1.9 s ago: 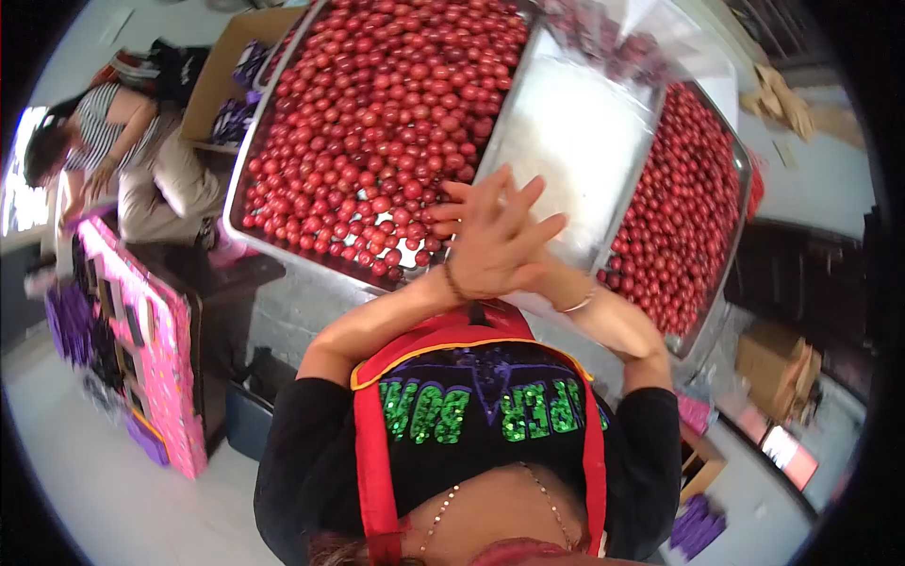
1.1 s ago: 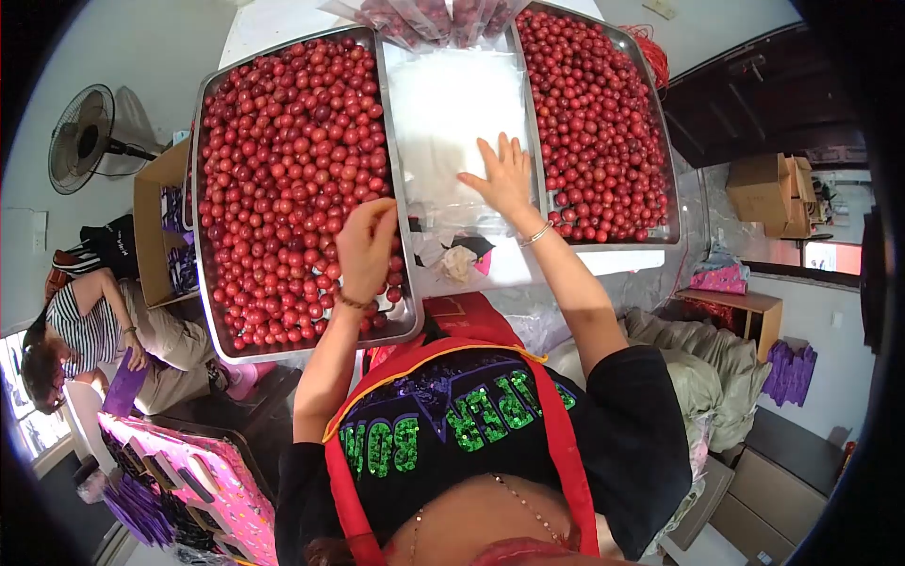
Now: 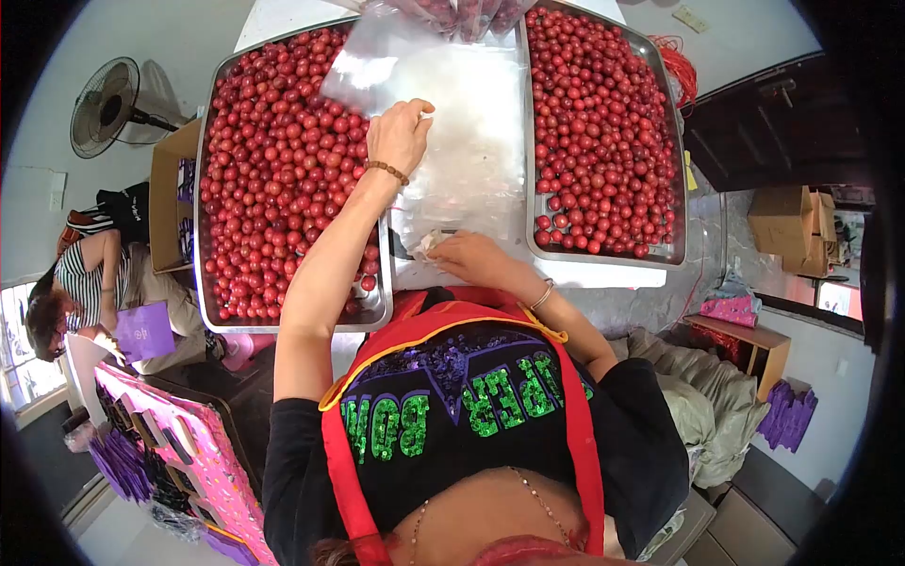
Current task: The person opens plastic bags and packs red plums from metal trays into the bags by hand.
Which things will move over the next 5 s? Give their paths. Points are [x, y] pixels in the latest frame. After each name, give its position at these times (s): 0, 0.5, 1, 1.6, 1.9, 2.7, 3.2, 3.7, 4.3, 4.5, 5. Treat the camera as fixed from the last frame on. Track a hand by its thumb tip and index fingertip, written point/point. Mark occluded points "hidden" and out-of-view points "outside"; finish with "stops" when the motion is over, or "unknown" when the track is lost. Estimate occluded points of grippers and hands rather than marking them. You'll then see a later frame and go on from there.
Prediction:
clear plastic bag: [389, 71] [479, 78] [462, 119] [407, 152] [350, 210] [391, 170] [384, 173] [430, 220] [403, 184] [442, 182] [360, 172]
left hand: [430, 121]/[430, 109] [474, 154]/[484, 144] [447, 192]/[462, 158] [364, 202]/[345, 171] [267, 143]/[247, 123] [424, 191]/[404, 197] [433, 201]/[420, 201] [439, 210]/[427, 209] [456, 199]/[435, 203] [444, 184]/[427, 190] [479, 225]/[487, 211]
right hand: [439, 267]/[434, 262] [516, 176]/[536, 153] [500, 163]/[533, 116] [425, 182]/[413, 167] [471, 241]/[445, 251] [407, 194]/[404, 118] [424, 177]/[419, 141] [449, 171]/[445, 158] [457, 163]/[454, 153] [494, 154]/[500, 145] [442, 196]/[425, 147]

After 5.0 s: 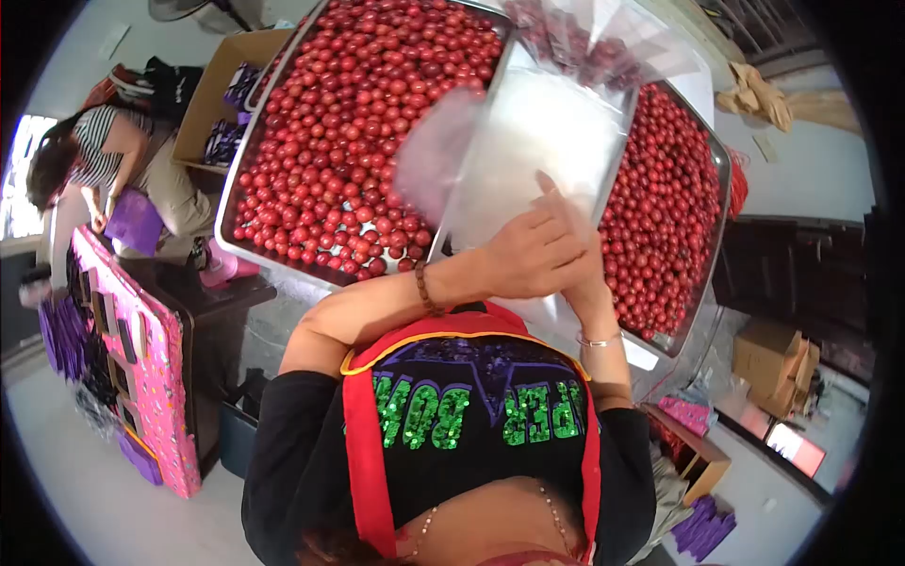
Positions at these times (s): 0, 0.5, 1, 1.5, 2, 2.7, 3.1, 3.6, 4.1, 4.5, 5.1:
clear plastic bag: [474, 170] [540, 165] [556, 190] [540, 156] [517, 198] [473, 233] [489, 263] [509, 247] [579, 212] [615, 216] [616, 184]
dark red plum: hidden hidden hidden hidden hidden hidden [336, 173] [341, 169] [523, 99] [704, 45] hidden
left hand: [561, 268]/[577, 260] [578, 303]/[597, 294] [479, 104]/[475, 108] [559, 238]/[572, 221] [500, 197]/[513, 177] [351, 175]/[332, 149] [342, 179]/[334, 163] [347, 182]/[336, 158] [524, 100]/[523, 87] [711, 55]/[710, 42] [695, 68]/[680, 55]
right hand: [530, 225]/[537, 174] [587, 103]/[542, 82] [580, 169]/[527, 131] [606, 198]/[577, 165] [519, 258]/[509, 238] [543, 222]/[523, 198] [576, 227]/[557, 209] [615, 219]/[598, 190] [645, 232]/[647, 204] [644, 230]/[648, 207] [632, 207]/[639, 184]

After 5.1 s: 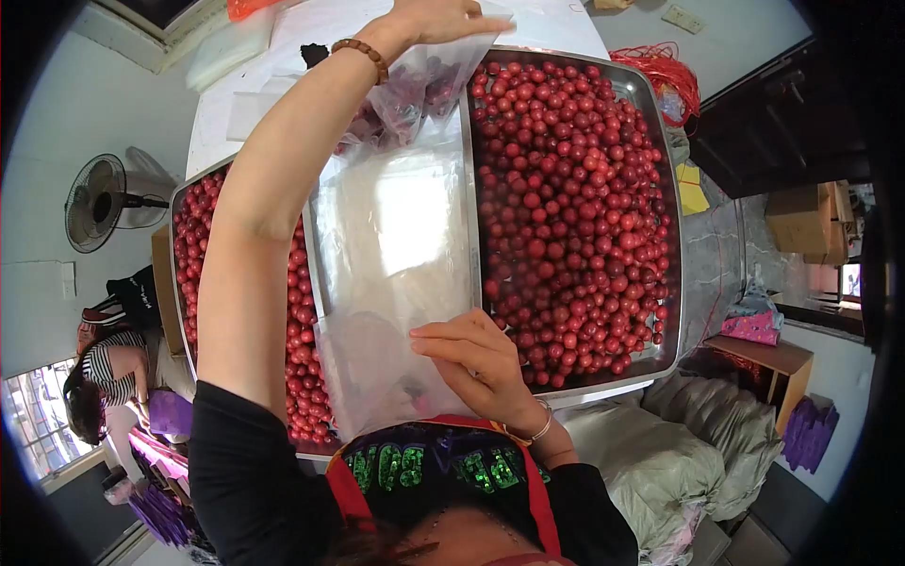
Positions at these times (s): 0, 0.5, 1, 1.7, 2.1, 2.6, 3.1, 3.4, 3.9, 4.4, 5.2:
clear plastic bag: [385, 368] [378, 388] [384, 510] [382, 537] [340, 542] [325, 535] [268, 483] [277, 470] [272, 462] [286, 445] [295, 424]
plastic bag with dark plums: [441, 71] [464, 33] [509, 253] [534, 413] [484, 438] [446, 481] [325, 527] stops
left hand: [494, 23]/[471, 19] outside [516, 157]/[493, 161] [510, 428]/[510, 415] [439, 433]/[448, 426] [423, 405]/[439, 387] [154, 515]/[132, 509] [260, 454]/[243, 447] [222, 449]/[222, 436] [326, 419]/[323, 405] [305, 347]/[294, 331]
right hand: [438, 358]/[418, 343] [428, 373]/[414, 361] [397, 475]/[379, 479] [394, 512]/[375, 516] [353, 522]/[332, 525] [349, 521]/[324, 522] [311, 502]/[272, 500] [301, 470]/[263, 463] [297, 453]/[275, 440] [316, 454]/[275, 443] [337, 445]/[294, 424]

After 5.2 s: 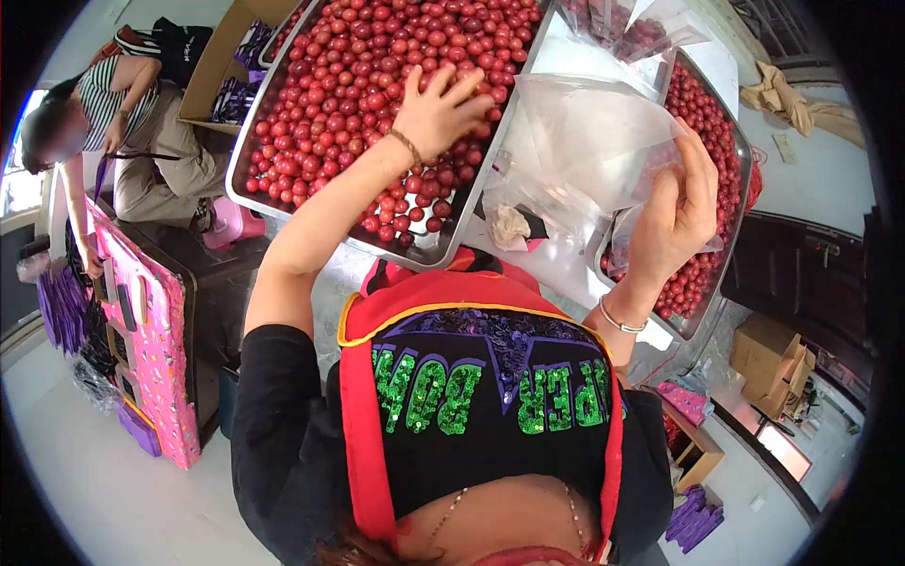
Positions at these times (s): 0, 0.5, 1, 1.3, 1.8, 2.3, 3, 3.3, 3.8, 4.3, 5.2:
clear plastic bag: [587, 141] [585, 140] [573, 141] [577, 132] [575, 122] [594, 118] [566, 123] [554, 120] [559, 123] [551, 123] [541, 124]
handful of red plums: hidden hidden hidden hidden hidden hidden [362, 117] [362, 120] [369, 152] [390, 156] [398, 172]
left hand: [476, 123]/[489, 100] [466, 140]/[483, 110] [407, 185]/[419, 159] [425, 194]/[444, 169] [428, 223]/[435, 201] [403, 152]/[401, 133] [350, 101]/[364, 91] [374, 119]/[374, 103] [388, 153]/[386, 138] [411, 160]/[416, 141] [423, 174]/[420, 157]
right hand: [675, 173]/[675, 129] [669, 166]/[668, 125] [646, 150]/[643, 103] [648, 148]/[647, 99] [623, 136]/[650, 101] [617, 135]/[664, 106] [595, 143]/[629, 104] [589, 143]/[617, 100] [595, 147]/[620, 104] [592, 147]/[614, 104] [589, 154]/[593, 108]

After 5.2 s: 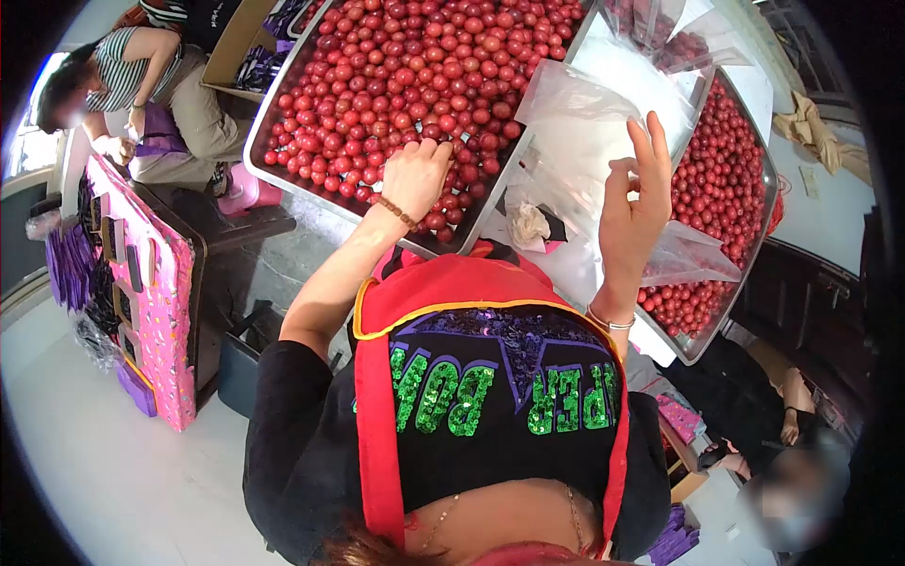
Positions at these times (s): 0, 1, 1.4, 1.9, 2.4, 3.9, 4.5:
clear plastic bag: [577, 130] [576, 127] [573, 129] [567, 128] [566, 126] [559, 125] [558, 125]
handful of red plums: [423, 158] [351, 149] [386, 153] [385, 161] [343, 145] [323, 141] [315, 117]
left hand: [448, 163]/[447, 145] [331, 127]/[361, 124] [410, 156]/[396, 151] [408, 163]/[392, 135] [311, 117]/[351, 116] [331, 137]/[323, 113] [335, 98]/[326, 98]
right hand: [622, 167]/[633, 121] [619, 158]/[629, 110] [618, 160]/[625, 115] [618, 155]/[625, 110] [613, 152]/[622, 112] [606, 147]/[610, 97] [611, 151]/[610, 104]

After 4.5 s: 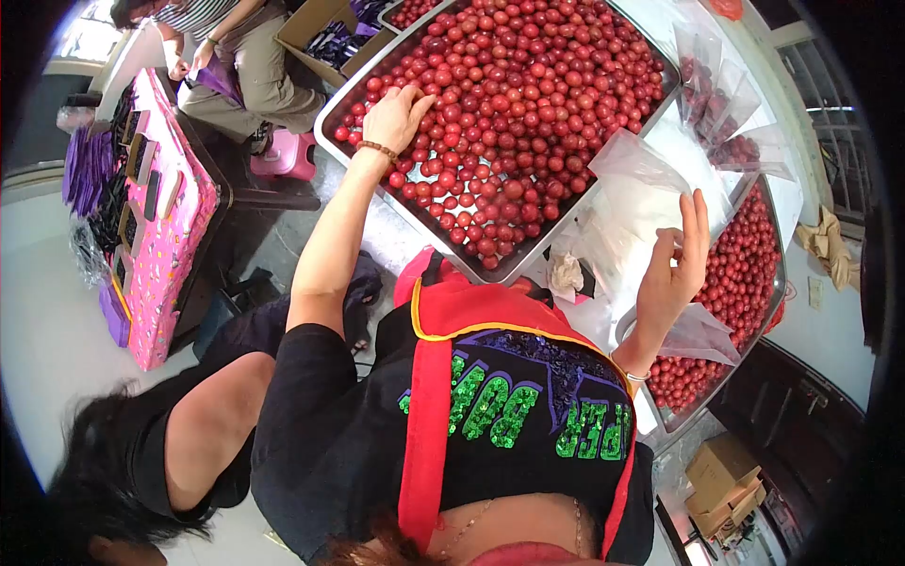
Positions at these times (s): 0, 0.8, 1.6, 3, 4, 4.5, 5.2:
clear plastic bag: [636, 198] [627, 230] [700, 255] [675, 226] [648, 259] [635, 232] [606, 222]
handful of red plums: [403, 110] [406, 91] [709, 205] [665, 232] hidden hidden hidden
left hand: [429, 100]/[418, 96] [388, 65]/[419, 63] [706, 216]/[720, 212] [654, 210]/[691, 217] [654, 274]/[682, 277] [384, 77]/[391, 68] [394, 144]/[402, 120]
right hand: [671, 233]/[684, 195] [672, 233]/[690, 191] [690, 247]/[726, 203] [664, 254]/[691, 191] [641, 278]/[673, 214] [675, 280]/[701, 213] [660, 270]/[684, 196]

